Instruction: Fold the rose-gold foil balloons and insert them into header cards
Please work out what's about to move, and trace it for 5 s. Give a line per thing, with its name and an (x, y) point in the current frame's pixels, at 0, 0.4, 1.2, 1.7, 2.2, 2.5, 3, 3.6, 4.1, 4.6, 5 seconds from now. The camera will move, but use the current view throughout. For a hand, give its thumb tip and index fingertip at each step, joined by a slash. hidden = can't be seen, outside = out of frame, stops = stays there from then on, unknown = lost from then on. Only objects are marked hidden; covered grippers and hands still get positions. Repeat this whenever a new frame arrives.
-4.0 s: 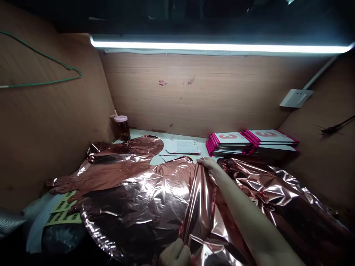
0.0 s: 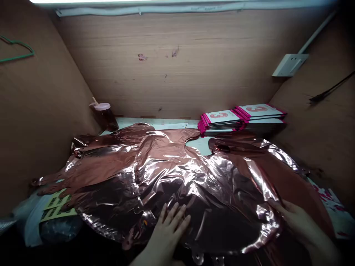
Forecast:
rose-gold foil balloon: (202, 188) (176, 183) (172, 184) (174, 194) (173, 179) (172, 178) (176, 183) (180, 186) (172, 191) (176, 193) (179, 191)
left hand: (184, 254)/(191, 218) (184, 232)/(192, 224) unknown

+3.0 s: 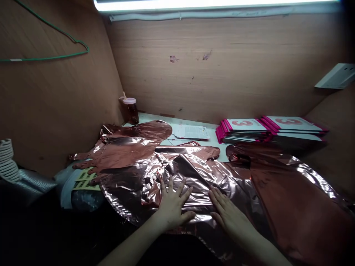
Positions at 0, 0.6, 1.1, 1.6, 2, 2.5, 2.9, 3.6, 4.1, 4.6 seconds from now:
rose-gold foil balloon: (190, 183) (193, 186) (185, 189) (190, 191) (192, 191) (199, 189) (198, 191) (195, 208) (189, 204) (185, 219)
left hand: (196, 217)/(194, 188) (188, 204)/(194, 190) (180, 222)/(179, 191) (162, 207)/(164, 210) (162, 188)/(161, 191) (198, 199)/(197, 183) (198, 199)/(197, 186) (194, 201)/(191, 184) (174, 186)/(174, 171) (186, 246)/(198, 240)
right hand: (214, 213)/(210, 195) (218, 199)/(223, 206) (200, 214)/(196, 194) (226, 227)/(221, 217) (221, 192)/(218, 198) (226, 191)/(225, 193) (203, 169)/(202, 169) (199, 218)/(194, 197) (222, 262)/(216, 222) (218, 259)/(197, 236)

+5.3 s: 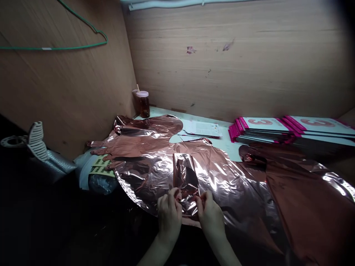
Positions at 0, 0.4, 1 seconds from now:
rose-gold foil balloon: (187, 188) (183, 197) (185, 189)
left hand: (175, 199)/(178, 188) (175, 232)/(187, 200) (173, 187)/(172, 192)
right hand: (199, 197)/(200, 200) (194, 241)/(187, 195) (197, 191)/(194, 191)

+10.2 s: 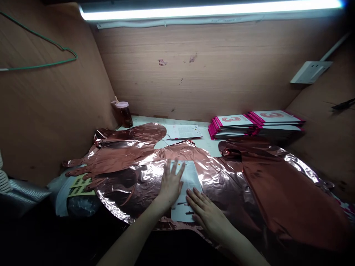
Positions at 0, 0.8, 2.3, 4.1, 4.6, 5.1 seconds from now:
white and pink header card: (185, 191) (186, 190) (187, 189) (215, 159) (233, 117) (231, 115)
left hand: (184, 181)/(185, 166) (189, 188)/(192, 175) (191, 229)/(193, 204) unknown
right hand: (196, 211)/(187, 196) (183, 199)/(184, 201) (214, 227)/(205, 211) (220, 167)/(221, 170) (233, 116)/(232, 117) (201, 166)/(201, 161)

